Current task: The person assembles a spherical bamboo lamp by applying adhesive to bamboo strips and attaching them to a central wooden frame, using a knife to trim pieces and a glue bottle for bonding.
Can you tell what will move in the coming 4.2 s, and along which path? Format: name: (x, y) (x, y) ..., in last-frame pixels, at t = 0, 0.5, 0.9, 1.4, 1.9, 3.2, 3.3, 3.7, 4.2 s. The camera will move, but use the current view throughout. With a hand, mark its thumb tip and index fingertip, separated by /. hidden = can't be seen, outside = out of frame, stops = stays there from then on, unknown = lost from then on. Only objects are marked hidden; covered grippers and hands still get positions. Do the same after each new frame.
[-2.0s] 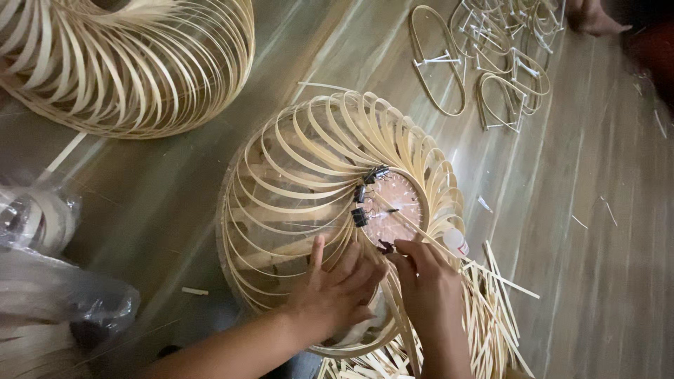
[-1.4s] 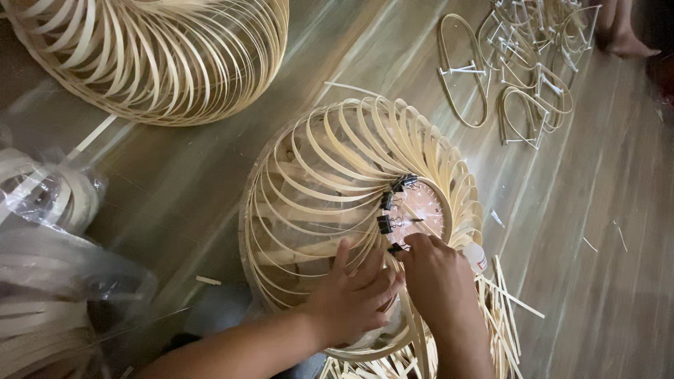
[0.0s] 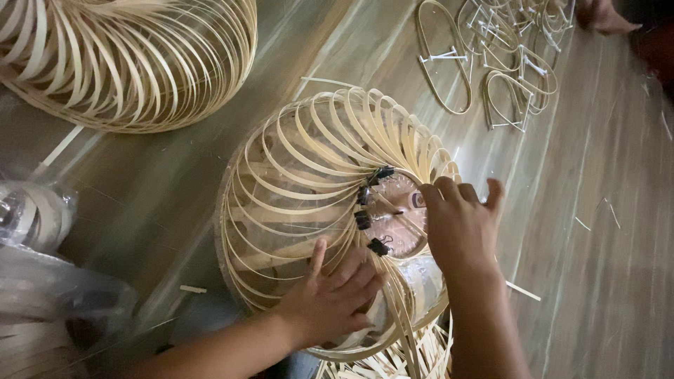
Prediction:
white glue bottle with yellow nozzle: (419, 200) (438, 223) (429, 347) stops
left hand: (369, 327)/(380, 274) (369, 322)/(383, 268) (366, 317)/(382, 268) (358, 306)/(376, 266) (365, 303)/(379, 262) (303, 296)/(300, 252) (301, 298)/(297, 253) (298, 298)/(294, 253) (299, 300)/(294, 258)
right hand: (436, 206)/(425, 193) (428, 275)/(439, 257) (439, 359)/(443, 357) (464, 317)/(466, 310) (360, 355)/(358, 337) outside outside outside outside

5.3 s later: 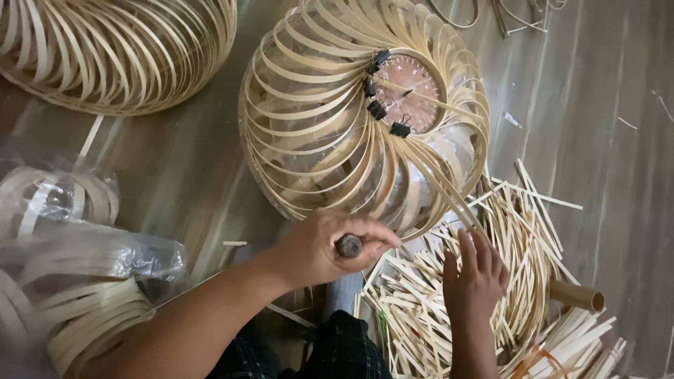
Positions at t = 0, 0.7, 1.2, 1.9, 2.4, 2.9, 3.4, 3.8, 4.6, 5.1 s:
wooden-handled knife: (347, 245) (338, 228) (334, 228) (339, 233) (356, 283) (423, 310) (410, 297) (405, 292) (360, 305) (364, 282)
long thin bamboo strip: (448, 198) (411, 209) (395, 189) (396, 191) (389, 190) (399, 184) (399, 184) (399, 184) hidden hidden
long thin bamboo strip: (461, 200) (461, 200) (461, 200) (461, 200) (461, 200) (461, 200) (461, 200) (461, 200) (434, 208) (414, 209)
left hand: (382, 256)/(393, 244) (376, 229)/(390, 211) (368, 220)/(378, 201) (377, 244)/(388, 221) (404, 321)/(431, 285) (369, 238)/(378, 224) (364, 230)/(373, 218) (367, 232)/(378, 220) (402, 340)/(438, 328) (400, 286)/(420, 268)
right hand: (449, 250)/(466, 230) (423, 336)/(403, 304) (352, 257)/(350, 251) (342, 254)/(341, 235) (354, 275)/(355, 263) (405, 305)/(408, 291) (378, 283)/(381, 271) (371, 278)/(373, 265) (442, 281)/(451, 272) (369, 260)/(372, 258)

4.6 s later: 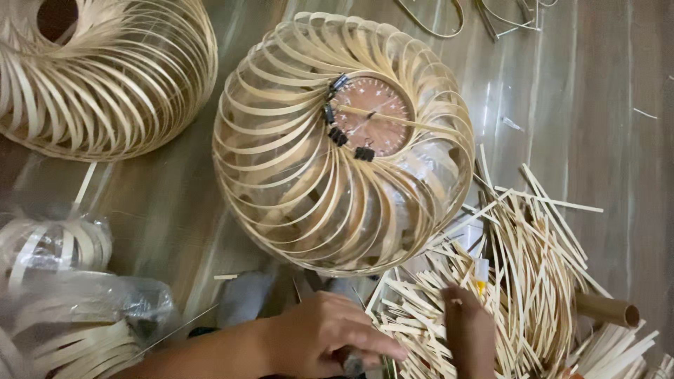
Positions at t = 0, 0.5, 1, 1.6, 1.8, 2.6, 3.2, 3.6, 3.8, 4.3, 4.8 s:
black binder clip: (364, 154) (364, 154) (364, 154) (364, 154) (364, 154) (364, 154) (364, 154) (356, 166) (370, 158) (367, 166) (363, 164)
wooden-handled knife: (332, 332) (333, 307) (330, 296) (347, 316) (352, 317) (412, 326) (410, 315) stops
long thin bamboo strip: (413, 221) (392, 224) (382, 224) (381, 223) (380, 217) hidden hidden hidden hidden hidden hidden
left hand: (376, 365)/(406, 350) (368, 308)/(385, 289) (366, 288)/(378, 267) (382, 318)/(399, 296) (386, 333)/(409, 307) (374, 256)/(380, 204) (382, 248)/(383, 208) (378, 242)/(379, 203) (377, 240)/(378, 200) (377, 238)/(375, 203) (374, 234)/(374, 204)
right hand: (439, 294)/(448, 283) (361, 279)/(363, 276) (362, 283)/(362, 279) (360, 283)/(367, 275) (350, 303)/(353, 282) (402, 333)/(413, 330) (400, 214)/(410, 191) (361, 167)/(364, 149) (372, 159)/(375, 149) (366, 168)/(366, 156) (358, 166)/(361, 144)

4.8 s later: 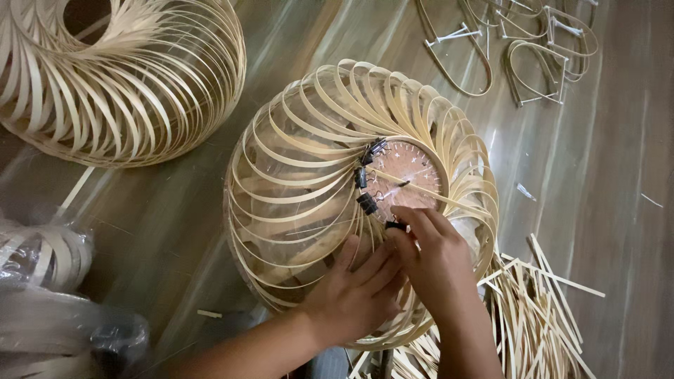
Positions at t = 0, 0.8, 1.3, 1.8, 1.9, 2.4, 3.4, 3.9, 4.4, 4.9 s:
white glue bottle with yellow nozzle: (477, 349) (477, 349) (477, 349) (482, 339) (476, 345) (422, 368) outside outside outside (465, 374)
left hand: (395, 305)/(400, 272) (395, 308)/(415, 270) (403, 303)/(410, 264) (410, 302)/(415, 263) (406, 304)/(414, 264) (397, 332)/(411, 295) outside outside outside (391, 374)/(408, 357)
right hand: (392, 231)/(399, 208) (458, 361)/(463, 356) (455, 347)/(474, 351) (475, 354)/(489, 357) (468, 359)/(478, 364) outside outside outside/(405, 367) outside/(396, 362) outside/(483, 371)

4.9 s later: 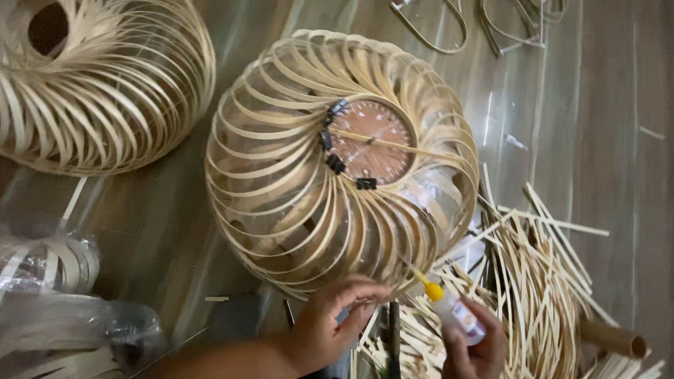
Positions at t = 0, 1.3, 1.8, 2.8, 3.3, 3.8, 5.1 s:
black binder clip: (365, 183) (365, 183) (365, 183) (365, 183) (365, 183) (381, 182) hidden
white glue bottle with yellow nozzle: (455, 313) (419, 215) (454, 271) (413, 296) hidden hidden hidden
left hand: (370, 312)/(382, 293) (358, 296)/(365, 290) (361, 280)/(371, 250) (387, 271)/(394, 225) (385, 279)/(390, 231) (381, 272)/(383, 233) (378, 242)/(391, 206)
right hand: (453, 329)/(468, 305) (405, 218)/(430, 204) (453, 285)/(448, 267) (398, 293)/(413, 286) (490, 280)/(496, 274) (379, 186)/(388, 168) (436, 327)/(454, 323)

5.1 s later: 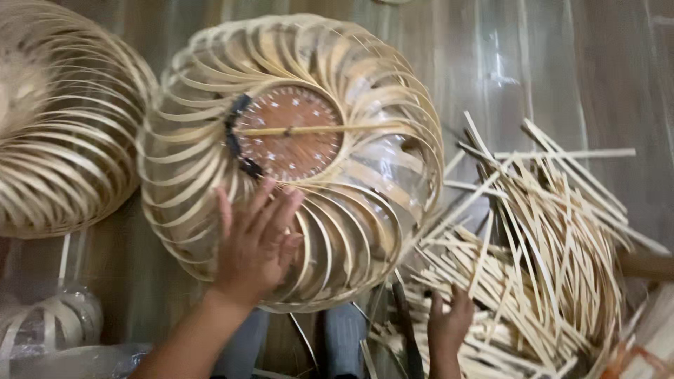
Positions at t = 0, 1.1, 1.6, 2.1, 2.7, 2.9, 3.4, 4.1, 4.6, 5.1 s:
black binder clip: hidden hidden hidden hidden hidden hidden (447, 266) (269, 181) (266, 182) (277, 184)
left hand: (301, 236)/(298, 195) (298, 234)/(290, 197) (303, 226)/(294, 191) (304, 230)/(303, 199) (298, 235)/(295, 202) (298, 238)/(294, 199) (301, 240)/(294, 201) (296, 238)/(288, 202) (298, 237)/(289, 201) (271, 261)/(266, 217)
right hand: (434, 295)/(453, 287) (377, 297)/(381, 280) (411, 285)/(416, 277) (388, 290)/(391, 276) (382, 295)/(386, 283) (370, 297)/(372, 279) (450, 267)/(455, 253) (275, 183)/(273, 168) (280, 185)/(270, 155) (426, 238)/(435, 223)

